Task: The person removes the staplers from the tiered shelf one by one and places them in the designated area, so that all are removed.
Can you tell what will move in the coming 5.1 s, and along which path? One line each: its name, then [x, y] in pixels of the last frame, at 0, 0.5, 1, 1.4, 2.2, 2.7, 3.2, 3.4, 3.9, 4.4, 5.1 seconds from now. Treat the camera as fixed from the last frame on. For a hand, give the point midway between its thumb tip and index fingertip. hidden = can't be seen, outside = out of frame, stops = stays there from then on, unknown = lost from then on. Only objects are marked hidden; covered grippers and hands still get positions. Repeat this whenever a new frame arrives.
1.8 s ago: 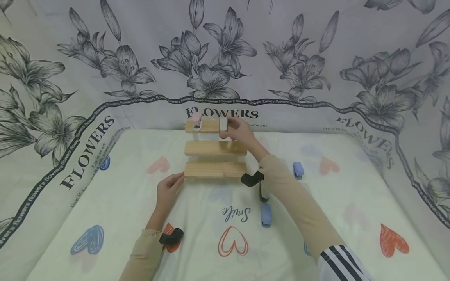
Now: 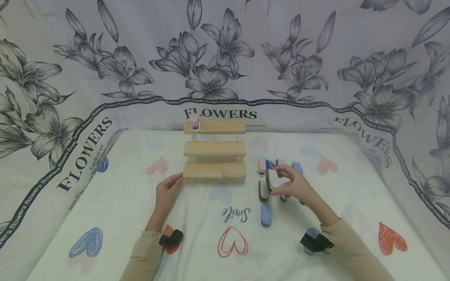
gray mini stapler: [272, 180] [289, 206] [288, 214] [289, 215] [287, 217] stops
right hand: [268, 181] [285, 208] [285, 216] [286, 217] [284, 218] [287, 188] [240, 142] [224, 131] [204, 120] [198, 114] [189, 118]

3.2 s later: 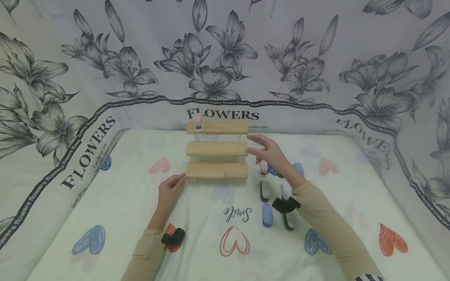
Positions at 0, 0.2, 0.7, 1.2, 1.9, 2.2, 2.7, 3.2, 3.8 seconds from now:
pink mini stapler: [198, 120] [198, 120] [198, 120] [198, 120] [199, 120] [202, 122] [214, 128] [238, 140] [276, 167]
right hand: [243, 142] [227, 131] [208, 119] [201, 114] [192, 118] [197, 120] [208, 128] [233, 140] [269, 167]

